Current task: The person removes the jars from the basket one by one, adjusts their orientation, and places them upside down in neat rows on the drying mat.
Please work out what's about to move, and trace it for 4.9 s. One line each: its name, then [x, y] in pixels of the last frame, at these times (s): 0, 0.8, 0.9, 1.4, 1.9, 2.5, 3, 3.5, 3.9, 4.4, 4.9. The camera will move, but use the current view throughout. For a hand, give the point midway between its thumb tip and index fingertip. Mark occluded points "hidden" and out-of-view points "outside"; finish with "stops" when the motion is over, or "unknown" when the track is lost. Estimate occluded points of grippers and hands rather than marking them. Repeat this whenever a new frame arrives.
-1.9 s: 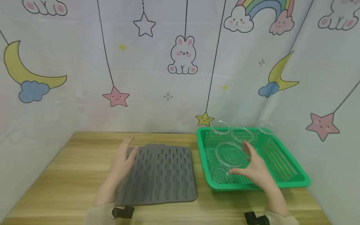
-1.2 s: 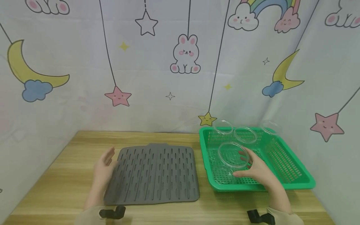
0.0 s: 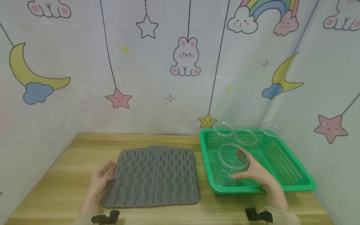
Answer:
wide clear plastic jar: [229, 166] [230, 164] [231, 162] [232, 155] [225, 146] [200, 138] [183, 144] [172, 153] [169, 162] [167, 163] [160, 160]
left hand: [111, 168] [111, 168] [111, 168] [111, 168] [111, 168] [112, 166] [112, 151] [132, 149] [143, 154] [147, 157] [139, 155]
right hand: [231, 159] [232, 156] [233, 155] [234, 147] [223, 140] [193, 140] [171, 144] [156, 154] [151, 162] [151, 163] [153, 157]

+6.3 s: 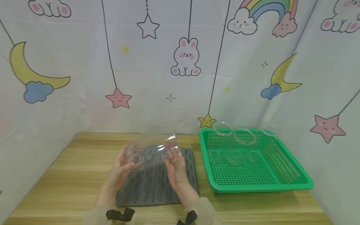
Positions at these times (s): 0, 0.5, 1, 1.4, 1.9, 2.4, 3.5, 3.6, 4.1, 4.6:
wide clear plastic jar: [154, 151] [155, 151] [154, 149] [152, 142] [147, 139] [138, 146] [132, 151] stops
left hand: [134, 148] [133, 148] [120, 145] [112, 149] [109, 160] [110, 165] stops
right hand: [168, 147] [167, 146] [169, 142] [166, 135] [155, 132] [141, 137] [133, 142] [133, 142] [133, 142] [139, 140]

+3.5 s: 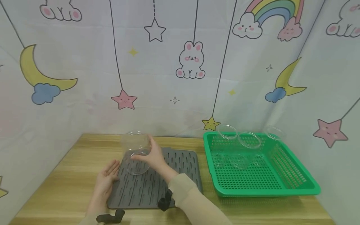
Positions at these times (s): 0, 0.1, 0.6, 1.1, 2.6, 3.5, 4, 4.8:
right hand: [137, 143] [137, 144] [138, 144] [143, 142] [258, 118] [273, 132] [267, 138] [262, 138]

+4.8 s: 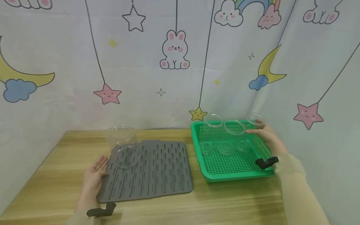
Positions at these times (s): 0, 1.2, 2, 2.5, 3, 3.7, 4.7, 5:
tall narrow clear plastic jar: [250, 133] [254, 112] [227, 115] [209, 124] [198, 135] [193, 140] [185, 136] [184, 132]
left hand: [103, 164] [100, 161] [104, 138] [143, 133] [164, 134] [167, 139] [157, 137] [157, 136]
right hand: [247, 125] [249, 104] [216, 109] [193, 122] [179, 135] [173, 141] [204, 126] [207, 128]

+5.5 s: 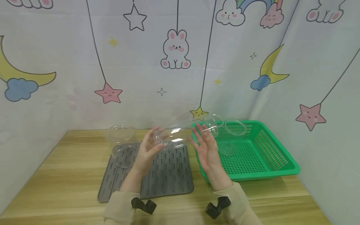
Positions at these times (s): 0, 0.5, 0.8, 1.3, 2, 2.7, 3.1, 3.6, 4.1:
tall narrow clear plastic jar: [185, 132] [185, 132] [182, 131] [171, 131] [157, 136] [153, 140] [150, 141] stops
left hand: [159, 135] [157, 135] [142, 130] [102, 132] [95, 151] [102, 161] [104, 161] [105, 162] unknown
right hand: [199, 127] [199, 125] [195, 123] [179, 119] [157, 126] [151, 130] [149, 130] stops

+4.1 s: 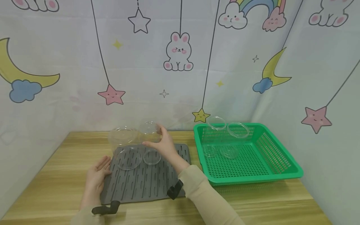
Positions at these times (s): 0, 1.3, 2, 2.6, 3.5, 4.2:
right hand: [148, 131] [205, 110] [240, 118] [237, 134] [232, 134] [232, 131]

